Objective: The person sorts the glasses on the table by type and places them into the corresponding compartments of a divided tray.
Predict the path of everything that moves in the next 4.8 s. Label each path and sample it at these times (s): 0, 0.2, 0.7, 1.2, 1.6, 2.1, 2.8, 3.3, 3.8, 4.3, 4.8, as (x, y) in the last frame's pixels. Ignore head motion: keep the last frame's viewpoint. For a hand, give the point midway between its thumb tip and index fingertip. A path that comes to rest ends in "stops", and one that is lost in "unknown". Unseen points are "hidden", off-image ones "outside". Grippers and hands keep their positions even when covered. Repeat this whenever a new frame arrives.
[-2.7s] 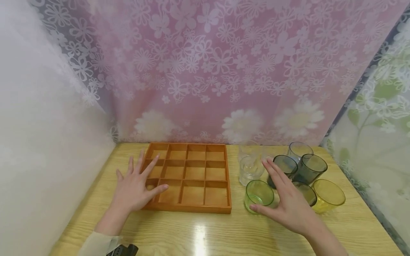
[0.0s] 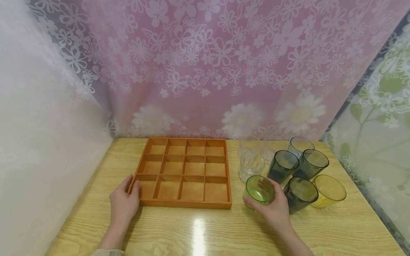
small green glass: (259, 193) (259, 191) (256, 186) (247, 174) (235, 164) (222, 156) (204, 144) (189, 139) (178, 137) (176, 140) (174, 143)
right hand: (258, 188) (257, 186) (253, 181) (243, 172) (232, 163) (219, 155) (203, 140) (188, 136) (178, 133) (176, 136) (176, 139)

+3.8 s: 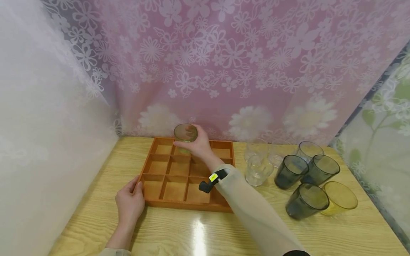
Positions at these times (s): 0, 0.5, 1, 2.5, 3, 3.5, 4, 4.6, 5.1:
right hand: (185, 134) (183, 136) (183, 140) (201, 137) (218, 138) (242, 145) (278, 151) (301, 163) (316, 174)

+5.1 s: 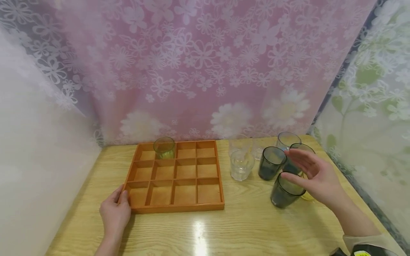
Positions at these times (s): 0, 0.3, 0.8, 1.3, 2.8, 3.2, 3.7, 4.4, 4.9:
tall dark gray glass: (287, 191) (287, 191) (287, 191) (289, 189) (281, 187) (266, 180) (244, 174) (217, 163) (202, 157)
right hand: (290, 163) (295, 169) (293, 174) (286, 180) (278, 179) (264, 174) (242, 167) (215, 158) (199, 153)

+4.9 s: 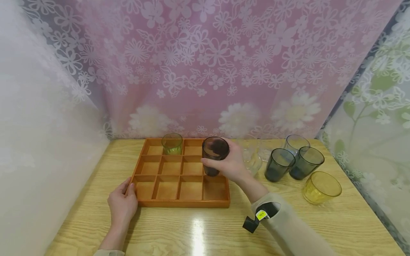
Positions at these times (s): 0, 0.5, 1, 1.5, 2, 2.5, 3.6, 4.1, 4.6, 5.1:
tall dark gray glass: (215, 156) (198, 153) (182, 151) (172, 153) (169, 156) (169, 158) stops
right hand: (209, 151) (194, 147) (178, 145) (169, 149) (166, 151) (167, 154) (170, 156) (184, 155) (202, 155) (225, 152)

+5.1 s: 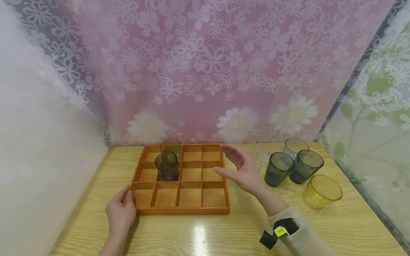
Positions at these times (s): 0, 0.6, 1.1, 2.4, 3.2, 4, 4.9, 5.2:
wide yellow glass: (322, 192) (322, 192) (322, 192) (322, 192) (323, 191) (324, 192) (318, 191) (307, 192)
right hand: (223, 157) (262, 160) (289, 165) (333, 175) (324, 186) (323, 186) (315, 187) (302, 188)

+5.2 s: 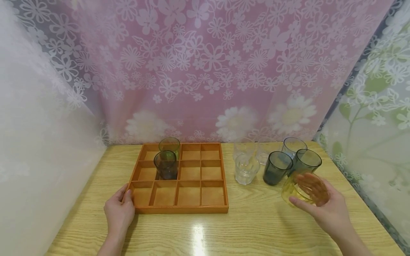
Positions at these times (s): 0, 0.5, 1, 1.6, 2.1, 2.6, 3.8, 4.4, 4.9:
wide yellow glass: (305, 190) (283, 185) (262, 178) (241, 167) (225, 161) (209, 154) (193, 143) (191, 146) (191, 148)
right hand: (301, 186) (279, 183) (258, 177) (238, 168) (222, 160) (206, 152) (193, 139) (193, 143) (193, 145)

